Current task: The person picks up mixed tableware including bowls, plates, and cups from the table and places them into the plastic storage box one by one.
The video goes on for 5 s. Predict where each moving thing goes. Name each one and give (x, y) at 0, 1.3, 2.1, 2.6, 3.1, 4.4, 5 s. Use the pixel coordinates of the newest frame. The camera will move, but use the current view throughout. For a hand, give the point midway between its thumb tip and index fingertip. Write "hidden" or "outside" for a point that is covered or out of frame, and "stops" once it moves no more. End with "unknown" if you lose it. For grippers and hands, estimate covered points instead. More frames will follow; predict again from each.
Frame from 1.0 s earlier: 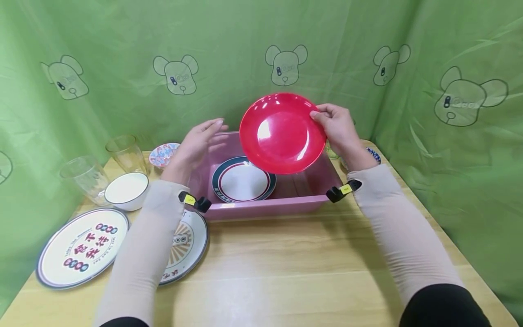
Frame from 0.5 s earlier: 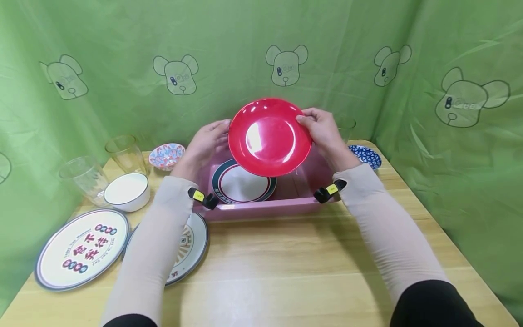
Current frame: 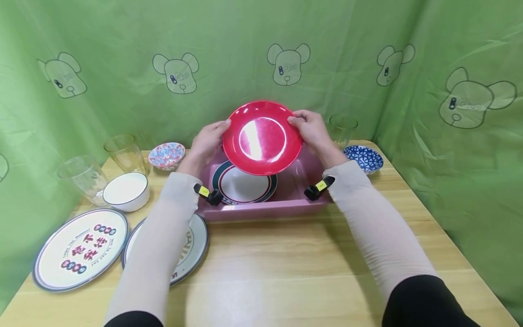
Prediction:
red plate: (262, 138) (253, 147) (249, 158) (247, 166) (246, 170) (245, 175) (245, 176)
left hand: (246, 122) (239, 133) (236, 142) (235, 149) (234, 157) (231, 163) (235, 166)
right hand: (301, 118) (288, 130) (283, 144) (282, 154) (281, 159) (283, 168) (284, 169)

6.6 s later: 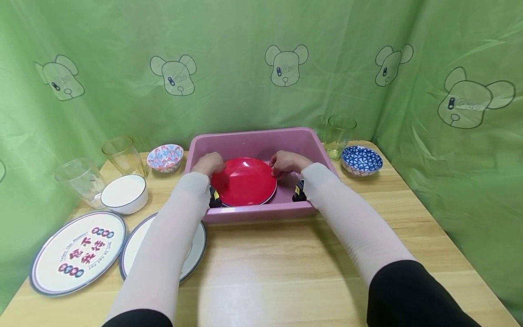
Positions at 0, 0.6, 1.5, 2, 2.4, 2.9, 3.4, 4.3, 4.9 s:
left hand: (234, 167) (237, 166) (240, 153) (236, 150) (231, 153) (223, 160) (202, 165) (185, 183) (185, 191)
right hand: (284, 172) (280, 167) (282, 149) (292, 146) (303, 145) (319, 145) (334, 152) (338, 160) (338, 161)

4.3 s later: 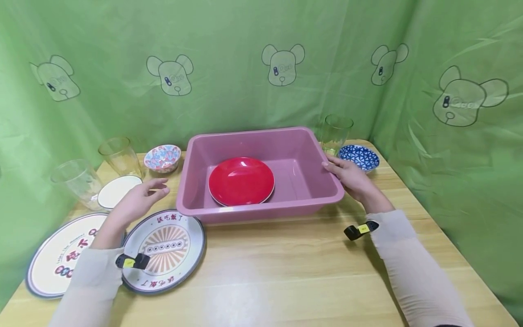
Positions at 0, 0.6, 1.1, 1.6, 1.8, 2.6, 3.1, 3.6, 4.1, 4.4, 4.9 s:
white plate with orange sunburst pattern: (163, 251) (163, 251) (163, 251) (163, 251) (163, 251) (162, 251) (161, 250) (156, 248) (153, 249) (151, 247) (145, 246)
left hand: (183, 183) (182, 191) (182, 201) (180, 211) (178, 215) (175, 216) (170, 212) (165, 210) (158, 209) (155, 208) (147, 205)

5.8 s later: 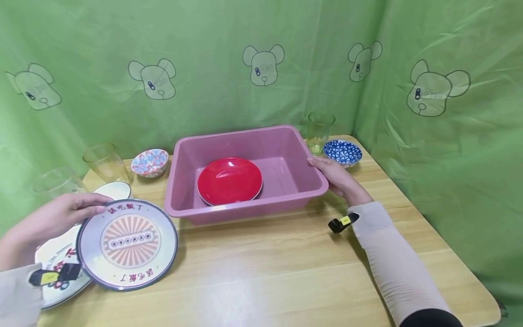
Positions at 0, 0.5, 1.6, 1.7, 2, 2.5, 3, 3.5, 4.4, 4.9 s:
white plate with orange sunburst pattern: (127, 244) (128, 234) (138, 212) (140, 210) (144, 202) (152, 185) (161, 169) (172, 159) (189, 149) (202, 142)
left hand: (122, 206) (119, 198) (120, 179) (121, 178) (123, 172) (128, 159) (137, 148) (149, 142) (167, 135) (179, 131)
right hand: (318, 160) (318, 160) (318, 161) (318, 161) (318, 162) (318, 163) (319, 165) (320, 162) (302, 128) (282, 126)

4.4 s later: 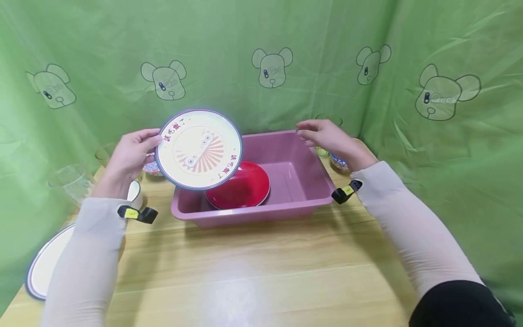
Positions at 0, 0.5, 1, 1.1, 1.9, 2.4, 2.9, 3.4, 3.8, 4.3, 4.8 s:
white plate with orange sunburst pattern: (199, 149) (211, 142) (221, 139) (223, 139) (236, 141) (238, 150) (239, 157) (239, 163) (238, 168) (238, 174) (237, 177)
left hand: (177, 135) (189, 131) (199, 131) (201, 130) (216, 133) (221, 143) (223, 152) (223, 156) (222, 161) (220, 167) (220, 170)
right hand: (310, 130) (289, 128) (275, 127) (274, 127) (276, 130) (276, 139) (275, 145) (276, 150) (276, 157) (277, 165) (277, 169)

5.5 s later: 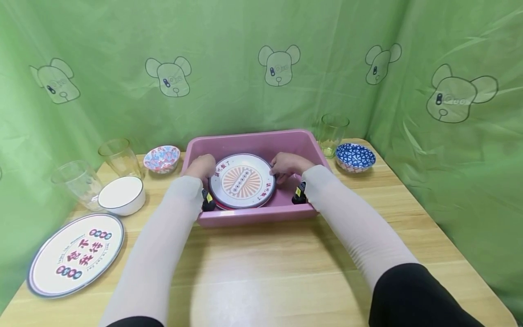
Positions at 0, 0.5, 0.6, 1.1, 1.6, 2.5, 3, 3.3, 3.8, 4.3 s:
left hand: (224, 171) (226, 173) (226, 173) (226, 174) (228, 177) (229, 170) (231, 164) (227, 157) (214, 151) (194, 155)
right hand: (282, 172) (281, 172) (281, 172) (281, 174) (282, 178) (277, 181) (276, 173) (280, 166) (287, 156) (302, 146)

